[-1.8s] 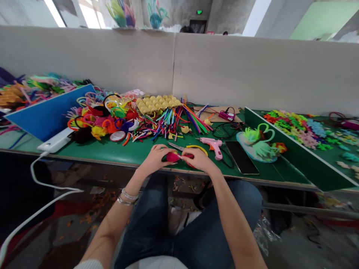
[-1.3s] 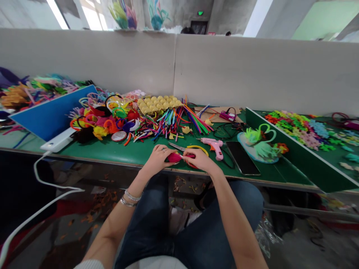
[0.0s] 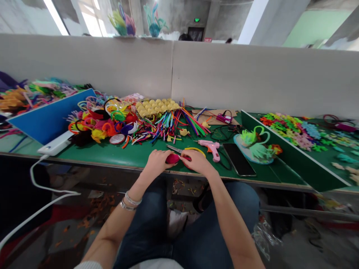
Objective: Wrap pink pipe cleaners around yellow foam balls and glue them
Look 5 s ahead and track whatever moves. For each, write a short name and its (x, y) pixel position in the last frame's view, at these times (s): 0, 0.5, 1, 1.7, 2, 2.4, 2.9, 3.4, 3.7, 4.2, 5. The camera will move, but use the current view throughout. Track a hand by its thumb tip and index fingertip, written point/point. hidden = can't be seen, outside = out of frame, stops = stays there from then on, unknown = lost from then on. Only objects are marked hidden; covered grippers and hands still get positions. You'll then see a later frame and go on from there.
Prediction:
right hand: (180, 158)/(181, 160) (180, 155)/(182, 159) (180, 157)/(176, 154) stops

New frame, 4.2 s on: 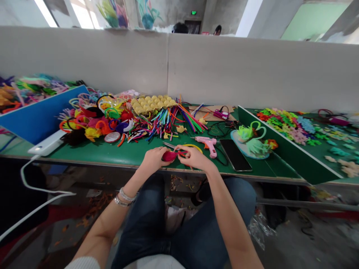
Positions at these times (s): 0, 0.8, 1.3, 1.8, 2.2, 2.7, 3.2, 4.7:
pink pipe-cleaner craft piece: (169, 156) (169, 157) (169, 156) (169, 156) (169, 156) (169, 155) (168, 149) (171, 151)
left hand: (172, 160)/(168, 153) (172, 160)/(168, 153) (172, 160)/(168, 153) (171, 161)/(168, 153) (172, 161)/(168, 153) (172, 161)/(169, 153) (170, 153)/(168, 143) (174, 155)/(172, 145)

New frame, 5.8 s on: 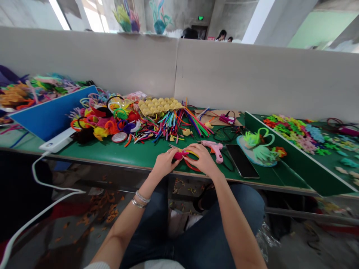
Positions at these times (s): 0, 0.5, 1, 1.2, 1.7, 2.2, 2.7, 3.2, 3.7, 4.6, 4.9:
right hand: (185, 157)/(183, 152) (185, 157)/(183, 153) (186, 159)/(184, 154) (186, 161)/(183, 154) (187, 168)/(183, 155) (188, 159)/(184, 152) stops

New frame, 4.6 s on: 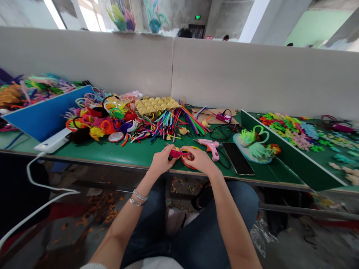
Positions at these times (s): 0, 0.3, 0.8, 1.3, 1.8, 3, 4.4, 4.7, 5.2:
pink pipe-cleaner craft piece: (175, 154) (175, 154) (170, 147) (169, 145) (162, 142) (168, 149) (165, 145) (164, 145) (163, 142)
scissors with red and yellow handles: (186, 155) (186, 155) (186, 155) (185, 154) (188, 154) (186, 150) (182, 148) stops
left hand: (175, 157)/(174, 148) (177, 157)/(175, 148) (175, 151)/(167, 144) (172, 149)/(163, 141) (167, 145)/(156, 139) (172, 152)/(169, 144) (169, 147)/(163, 143) (168, 146)/(163, 142) (167, 145)/(162, 137)
right hand: (185, 158)/(180, 150) (184, 159)/(180, 149) (188, 162)/(189, 152) (188, 162)/(191, 151) (194, 161)/(197, 156) (182, 156)/(188, 147) (179, 153)/(184, 146) (177, 151)/(183, 146) (182, 151)/(188, 147)

